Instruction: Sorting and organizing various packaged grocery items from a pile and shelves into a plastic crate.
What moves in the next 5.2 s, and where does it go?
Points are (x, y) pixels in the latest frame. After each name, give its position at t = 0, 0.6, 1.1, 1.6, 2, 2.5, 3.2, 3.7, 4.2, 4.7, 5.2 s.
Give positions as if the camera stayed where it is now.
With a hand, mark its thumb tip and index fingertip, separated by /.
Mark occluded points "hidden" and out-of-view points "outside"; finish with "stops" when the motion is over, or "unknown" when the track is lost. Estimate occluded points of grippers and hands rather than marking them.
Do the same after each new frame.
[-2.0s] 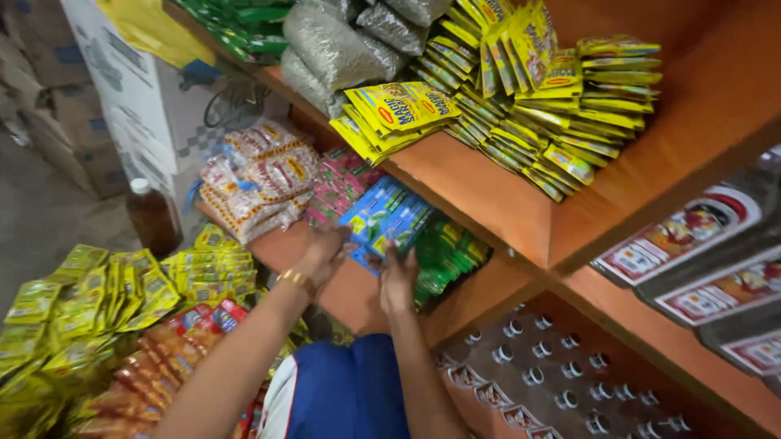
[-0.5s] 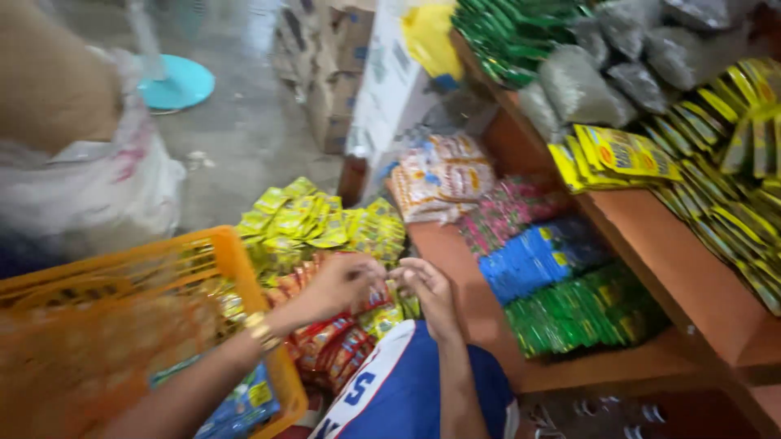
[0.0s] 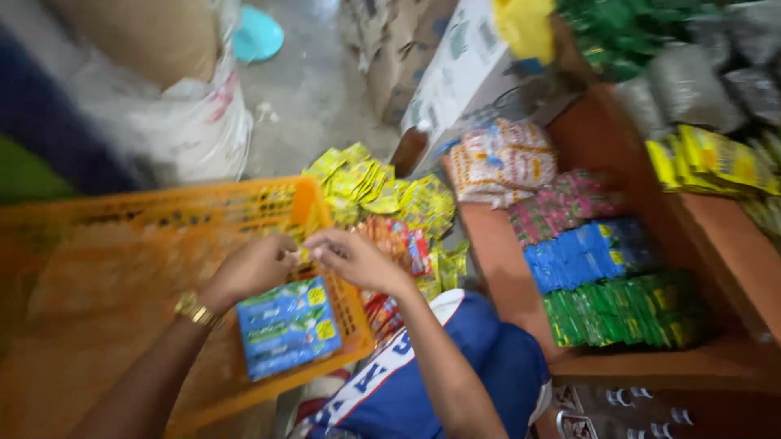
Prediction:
blue Palmolive sachet stack: (288, 327) (298, 330) (293, 340) (257, 265) (255, 263) (250, 262) (253, 262) (253, 261) (256, 258) (256, 255) (259, 263)
left hand: (296, 256)/(292, 252) (281, 315)/(274, 296) (277, 340)/(287, 299) (250, 263)/(233, 246) (234, 241)/(225, 233) (225, 225)/(215, 219) (241, 218)/(224, 259) (215, 231)/(208, 230) (222, 266)/(216, 273) (222, 233)/(230, 242) (218, 273)/(218, 281)
right hand: (318, 253)/(307, 247) (285, 286)/(287, 280) (297, 333)/(290, 306) (277, 250)/(276, 229) (273, 270)/(262, 243) (272, 282)/(275, 238) (265, 265)/(275, 248) (272, 255)/(272, 240) (271, 260)/(273, 243) (275, 277)/(271, 239) (273, 259)/(273, 236)

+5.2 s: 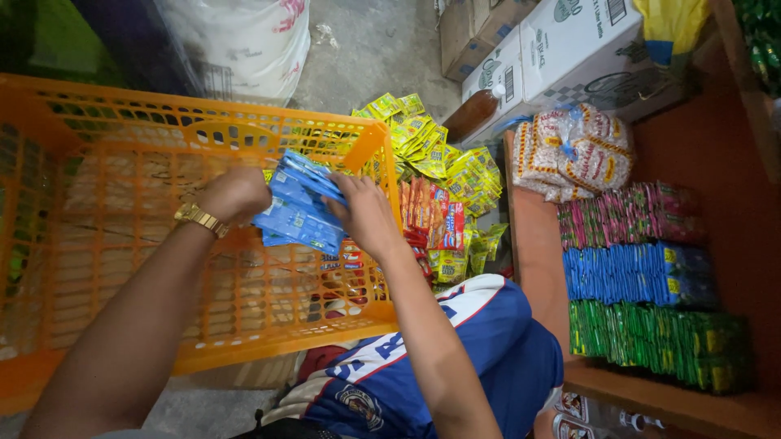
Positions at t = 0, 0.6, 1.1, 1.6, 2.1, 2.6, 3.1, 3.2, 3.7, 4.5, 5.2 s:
blue Palmolive sachet stack: (305, 200) (308, 181) (308, 183) (310, 173) (322, 159) (297, 166) (312, 176) (309, 178) (340, 158) stops
left hand: (257, 198)/(254, 205) (266, 174)/(267, 187) (278, 157)/(278, 176) (285, 126)/(286, 164) (337, 155)/(299, 160) (308, 159)/(303, 168) (299, 168)/(300, 168) (297, 166)/(300, 163) (344, 172)/(336, 153) (341, 179)/(321, 155) (347, 188)/(324, 156)
right hand: (325, 202)/(330, 176) (311, 219)/(327, 184) (315, 237)/(324, 174) (334, 206)/(331, 173) (332, 194)/(348, 165) (334, 195)/(331, 175) (348, 172)/(349, 158) (341, 174)/(339, 165) (364, 162)/(362, 161) (368, 160)/(365, 150) (381, 160)/(363, 153)

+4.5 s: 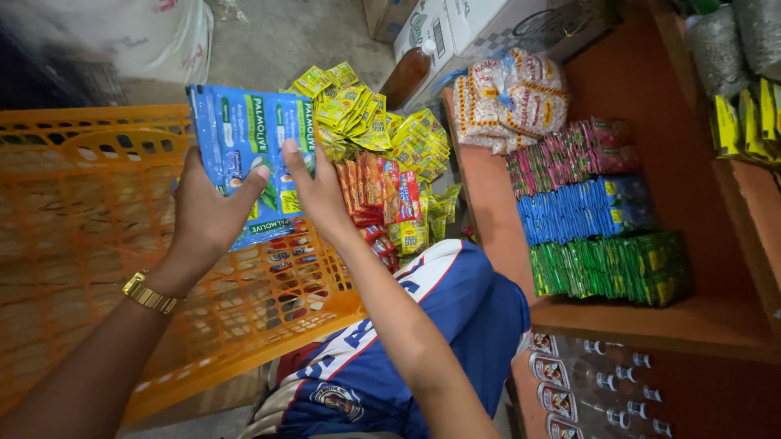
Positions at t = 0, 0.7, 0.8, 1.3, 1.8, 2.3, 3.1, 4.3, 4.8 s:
blue Palmolive sachet stack: (254, 149) (250, 146) (246, 143) (242, 136) (329, 137) (586, 227) (610, 241) hidden hidden
blue Palmolive sachet stack: (262, 232) (262, 232) (262, 232) (262, 232) (262, 232) hidden hidden (248, 215) (236, 211)
left hand: (263, 171)/(234, 148) (271, 180)/(237, 149) (268, 176)/(233, 145) (262, 171)/(244, 138) (306, 174)/(308, 153) (552, 214)/(552, 201) (594, 233)/(631, 219) (218, 202)/(214, 200) (203, 204)/(190, 207)
right hand: (289, 145)/(288, 134) (304, 142)/(286, 138) (302, 143)/(277, 148) (286, 152)/(276, 160) (367, 207)/(368, 170) (569, 251)/(570, 245) (605, 254)/(626, 251) (276, 197)/(268, 183) (271, 246)/(230, 191)

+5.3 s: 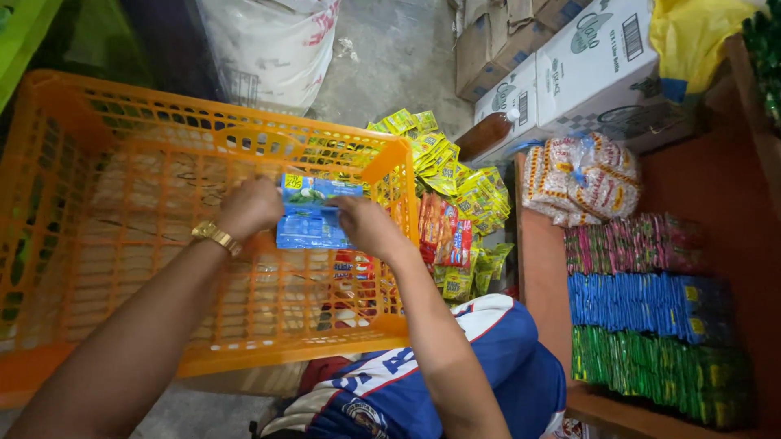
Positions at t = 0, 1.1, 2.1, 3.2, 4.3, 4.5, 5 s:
blue Palmolive sachet stack: (317, 212) (321, 208) (312, 208) (315, 215) (380, 193) (401, 231) (618, 325)
left hand: (273, 192)/(264, 192) (276, 209)/(279, 219) (281, 198)/(274, 201) (292, 174)/(289, 198) (351, 223)/(359, 209) (359, 240)/(362, 217) (577, 299)/(578, 291)
right hand: (341, 216)/(328, 203) (334, 221)/(332, 200) (332, 217)/(336, 194) (326, 225)/(331, 199) (393, 215)/(407, 187) (437, 277)/(454, 233) (619, 362)/(625, 348)

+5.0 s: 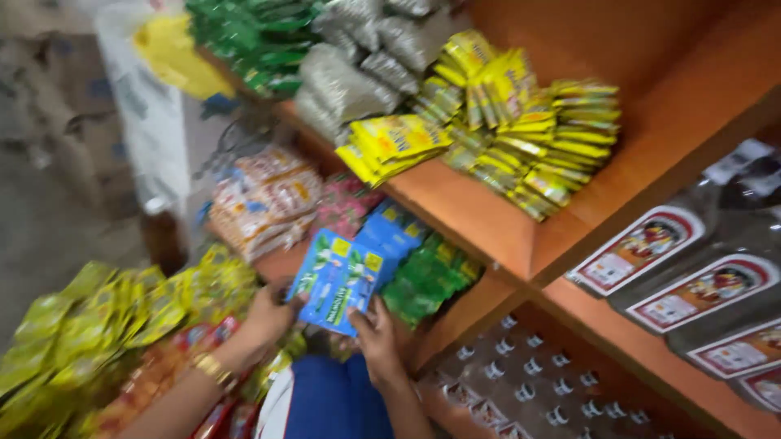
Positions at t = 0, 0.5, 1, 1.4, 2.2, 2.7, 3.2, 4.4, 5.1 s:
blue Palmolive sachet stack: (338, 282) (383, 244) (378, 245) hidden hidden hidden hidden hidden hidden
left hand: (306, 294)/(306, 285) (375, 221)/(377, 209) (336, 256)/(339, 244) outside outside outside outside outside outside
right hand: (348, 311)/(351, 293) (412, 245)/(422, 230) (412, 254)/(416, 239) (299, 300)/(291, 290) outside outside outside outside outside/(85, 426)

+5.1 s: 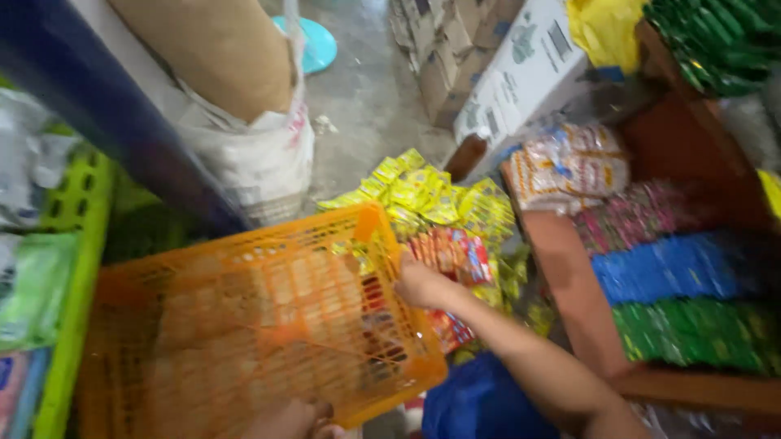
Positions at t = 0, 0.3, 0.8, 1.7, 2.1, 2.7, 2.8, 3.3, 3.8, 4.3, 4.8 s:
orange plastic crate: (256, 335) (253, 341) (244, 335) (229, 313) stops
red Crispy Fry packet: hidden hidden hidden (460, 244) (461, 246) (477, 227) (474, 220) (385, 200) (306, 266) (318, 260) (299, 266)
left hand: (329, 426)/(318, 418) outside/(314, 432) (344, 410)/(314, 405) (456, 248)/(445, 246) (463, 245)/(460, 232) (468, 234)/(458, 223) (464, 227)/(458, 211) (362, 187)/(358, 188) (271, 256)/(270, 252) (287, 250)/(284, 253) (258, 255)/(257, 255)
right hand: (395, 280)/(409, 260) (384, 298)/(392, 274) (431, 244)/(432, 244) (468, 268)/(467, 264) (469, 255)/(469, 255) (487, 233)/(508, 214) (484, 228)/(502, 216) (420, 190)/(420, 190) (340, 238)/(338, 239) (349, 239)/(349, 236) (334, 247)/(337, 237)

